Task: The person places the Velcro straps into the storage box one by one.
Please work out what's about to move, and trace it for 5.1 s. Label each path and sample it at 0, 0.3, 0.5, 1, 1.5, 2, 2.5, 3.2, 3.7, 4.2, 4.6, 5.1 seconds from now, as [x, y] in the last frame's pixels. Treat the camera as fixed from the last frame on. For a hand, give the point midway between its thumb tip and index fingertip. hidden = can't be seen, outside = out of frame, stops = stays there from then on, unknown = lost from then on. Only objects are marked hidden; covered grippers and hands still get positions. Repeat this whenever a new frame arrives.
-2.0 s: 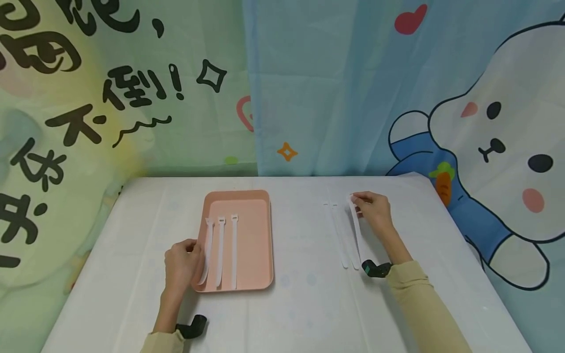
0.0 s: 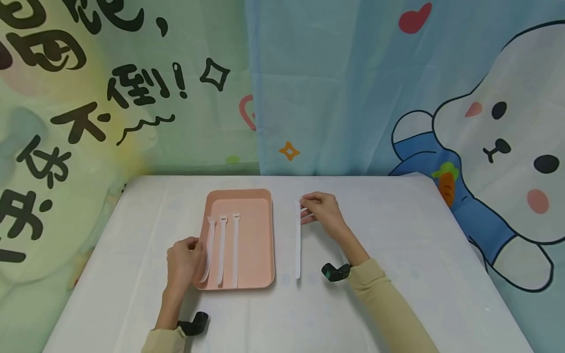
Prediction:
white Velcro strap: [298, 240] [289, 241] [283, 241] [264, 242] [254, 244] [248, 249] stops
right hand: [311, 199] [302, 198] [296, 199] [281, 200] [269, 204] [260, 211] [263, 212] [275, 206] [298, 207] [329, 205] [349, 205] [354, 201]

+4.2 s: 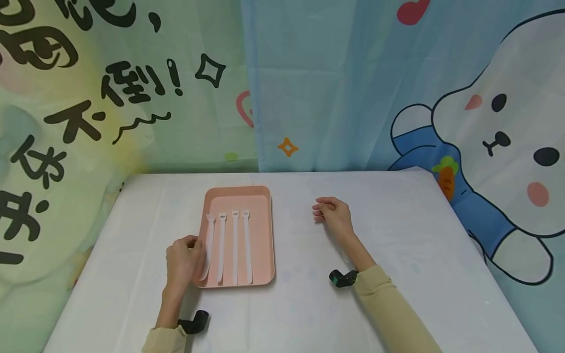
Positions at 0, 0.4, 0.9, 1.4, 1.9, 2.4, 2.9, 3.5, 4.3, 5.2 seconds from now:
white Velcro strap: [346, 232] [346, 232] [346, 232] [346, 232] [346, 230] [347, 225] [349, 222] [338, 221] [309, 219] [274, 227]
right hand: [328, 202] [349, 200] [353, 196] [349, 199] [352, 196] [356, 190] [355, 185] [342, 185] [307, 184] [280, 186]

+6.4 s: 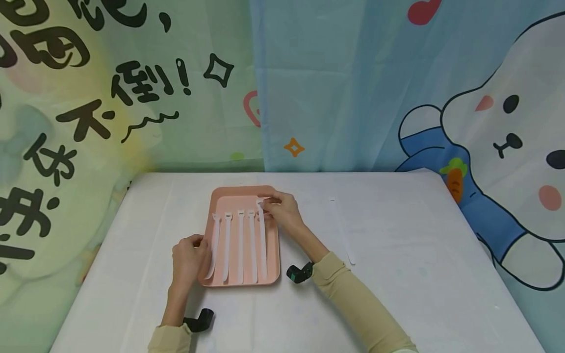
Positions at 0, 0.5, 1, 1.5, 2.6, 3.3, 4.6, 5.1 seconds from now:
right hand: [273, 199] [273, 202] [272, 206] [267, 209] [283, 205] [327, 201] [345, 199] [344, 199]

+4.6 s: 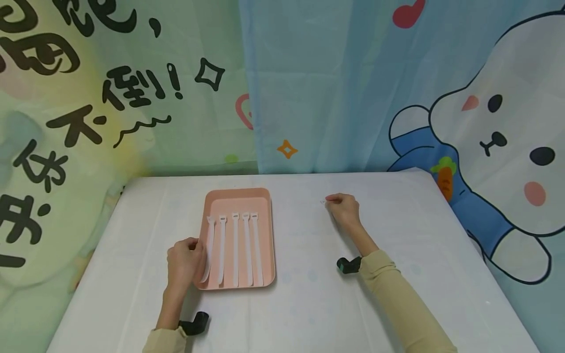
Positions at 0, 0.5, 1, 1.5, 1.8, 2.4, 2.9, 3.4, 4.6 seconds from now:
white Velcro strap: [335, 232] [335, 233] [336, 230] [331, 231] [318, 231] [299, 233] [279, 231] [265, 234] [263, 244]
right hand: [338, 200] [337, 199] [337, 196] [334, 192] [325, 191] [307, 191] [292, 189] [275, 194] [270, 205]

